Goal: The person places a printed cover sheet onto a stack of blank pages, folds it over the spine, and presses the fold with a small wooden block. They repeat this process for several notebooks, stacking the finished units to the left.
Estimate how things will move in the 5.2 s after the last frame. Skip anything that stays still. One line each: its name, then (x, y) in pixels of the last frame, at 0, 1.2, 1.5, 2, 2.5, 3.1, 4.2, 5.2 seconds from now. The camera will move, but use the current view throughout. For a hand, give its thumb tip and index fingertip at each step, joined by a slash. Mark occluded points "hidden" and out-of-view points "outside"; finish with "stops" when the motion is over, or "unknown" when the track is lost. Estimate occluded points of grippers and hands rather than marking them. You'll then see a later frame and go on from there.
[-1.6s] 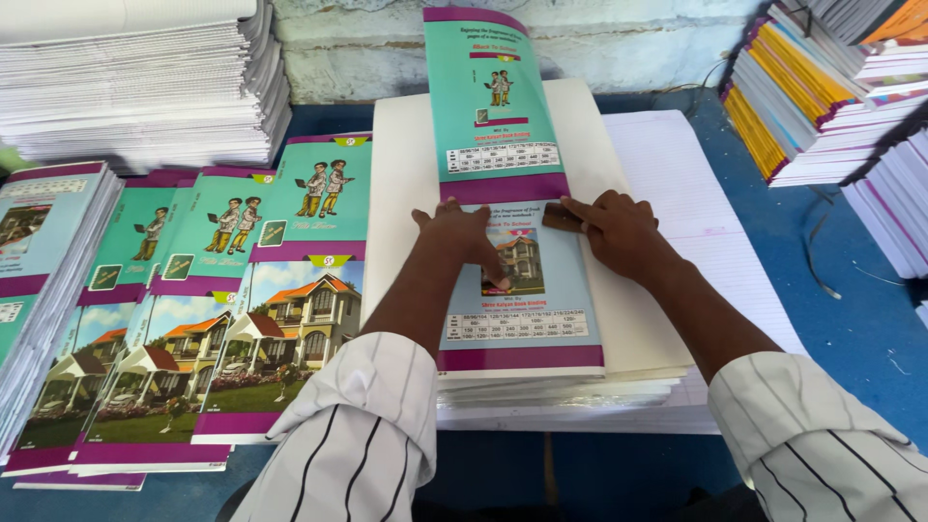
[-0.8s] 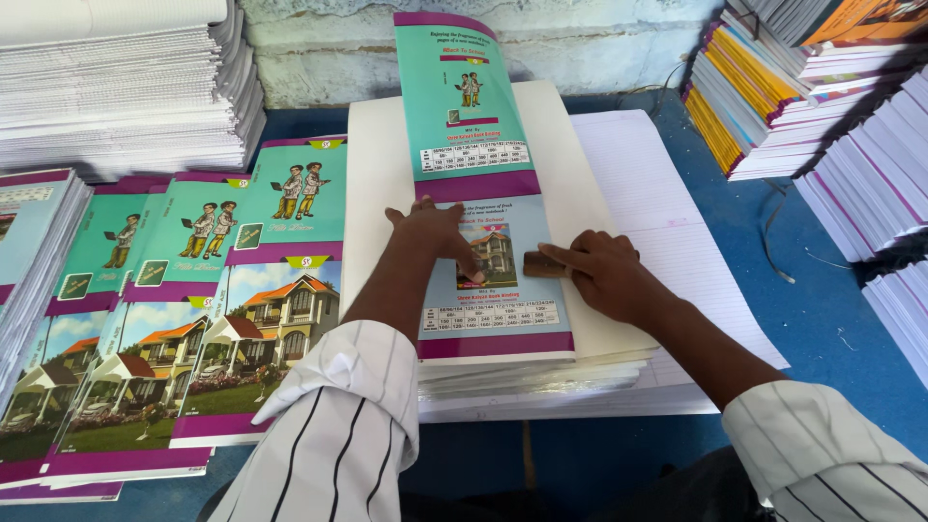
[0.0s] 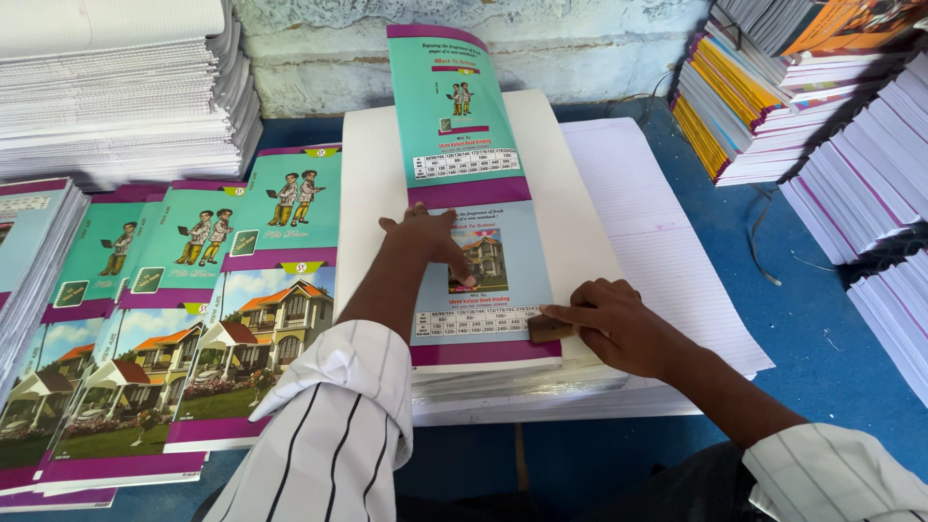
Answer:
small dark wooden block: (551, 328) (546, 297) (547, 295) (545, 319) (549, 333) (544, 292) (524, 232) (515, 191)
right hand: (581, 329)/(544, 312) (571, 308)/(549, 281) (572, 306)/(549, 279) (576, 325)/(541, 304) (578, 335)/(543, 316) (570, 303)/(546, 278) (544, 239)/(530, 218) (533, 195)/(520, 177)

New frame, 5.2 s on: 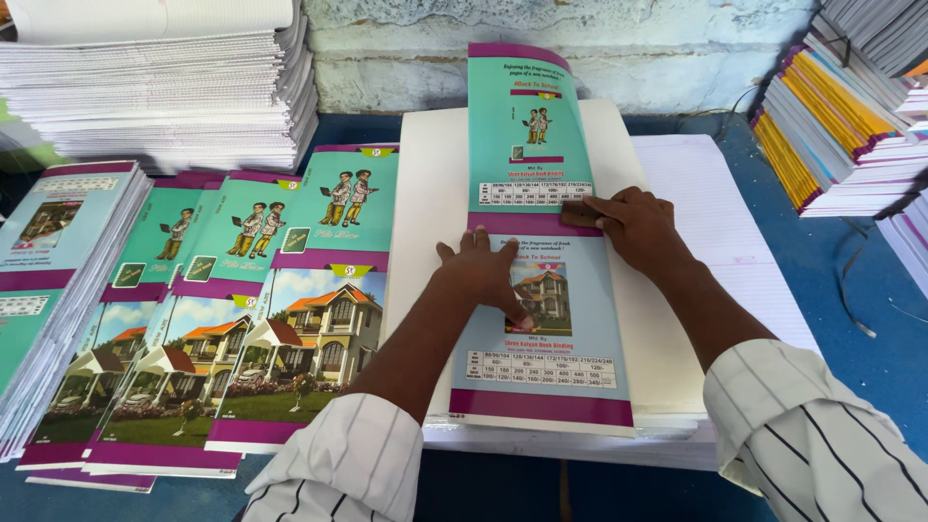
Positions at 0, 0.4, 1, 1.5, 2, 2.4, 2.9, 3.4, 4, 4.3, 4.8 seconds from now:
small dark wooden block: (581, 215) (577, 199) (571, 175) (574, 152) (578, 131) (578, 119) (580, 107) (583, 110) (592, 125) (594, 135) (599, 157)
right hand: (602, 221)/(588, 201) (597, 206)/(585, 187) (590, 185)/(582, 165) (589, 164)/(587, 144) (589, 146)/(591, 125) (586, 136)/(592, 114) (584, 122)/(593, 107) (588, 122)/(597, 111) (597, 140)/(605, 125) (595, 149)/(609, 135) (604, 173)/(614, 151)

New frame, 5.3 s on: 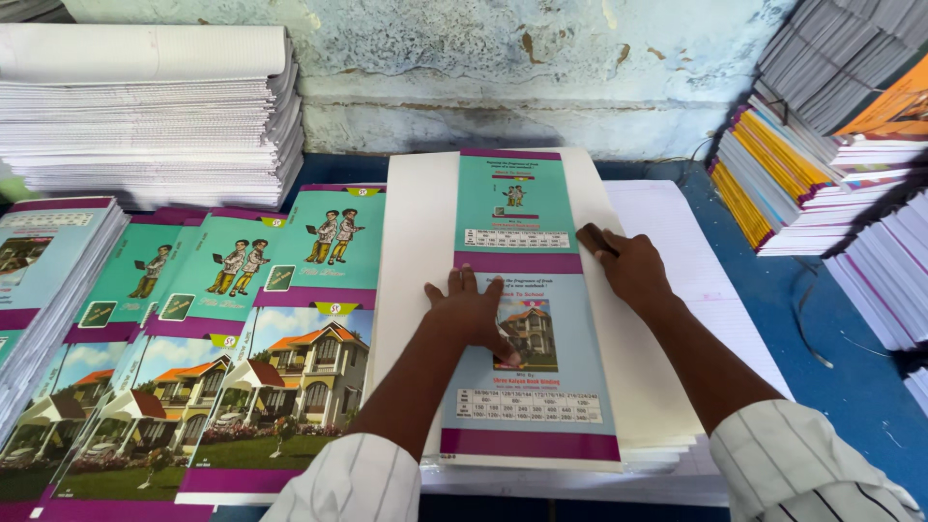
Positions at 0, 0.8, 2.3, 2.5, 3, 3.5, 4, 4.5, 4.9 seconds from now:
folded notebook with teal and purple printed cover: (519, 270) (517, 276) (516, 275) (517, 275) (516, 271) (512, 267) (504, 252) (472, 251) (436, 251)
small dark wooden block: (593, 239) (679, 312) (706, 354) stops
left hand: (513, 368)/(494, 279) (508, 370)/(484, 284) (506, 369)/(477, 289) (507, 370)/(477, 290) (567, 354)/(516, 295) (595, 341)/(535, 273) (563, 298)/(518, 248) (498, 264)/(462, 231) (421, 250)/(412, 224)
right hand: (600, 254)/(606, 231) (686, 324)/(688, 302) (613, 314)/(605, 308) (610, 310)/(599, 311) (602, 297)/(585, 313) (621, 281)/(576, 301) (598, 291)/(566, 318) (589, 301)/(563, 323) (586, 304)/(563, 323)

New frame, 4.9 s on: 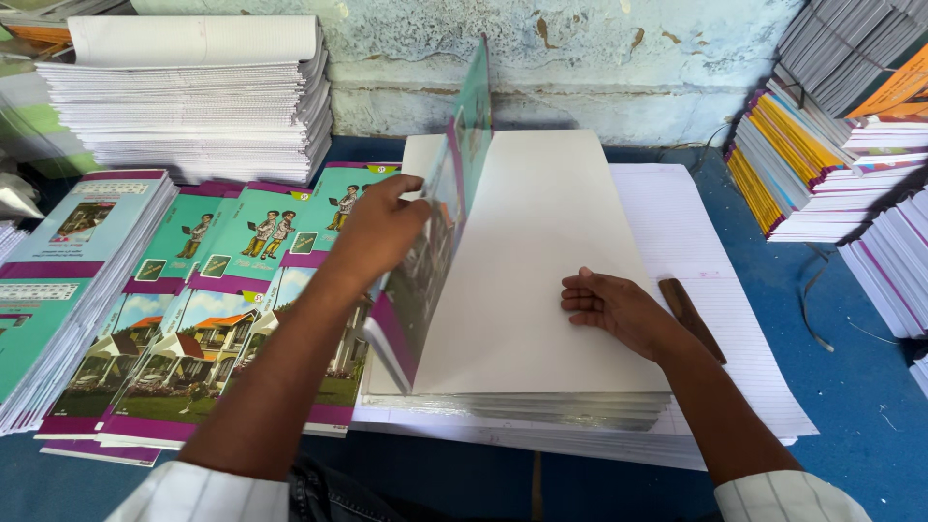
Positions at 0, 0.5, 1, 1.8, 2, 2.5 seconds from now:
folded notebook with teal and purple printed cover: (442, 210) (399, 211) (360, 226) (319, 252) (317, 264) (329, 266)
left hand: (427, 207)/(421, 186) (333, 221)/(337, 197) (282, 256)/(281, 225) (238, 302)/(237, 278) (238, 307)/(234, 285) (258, 311)/(257, 290)

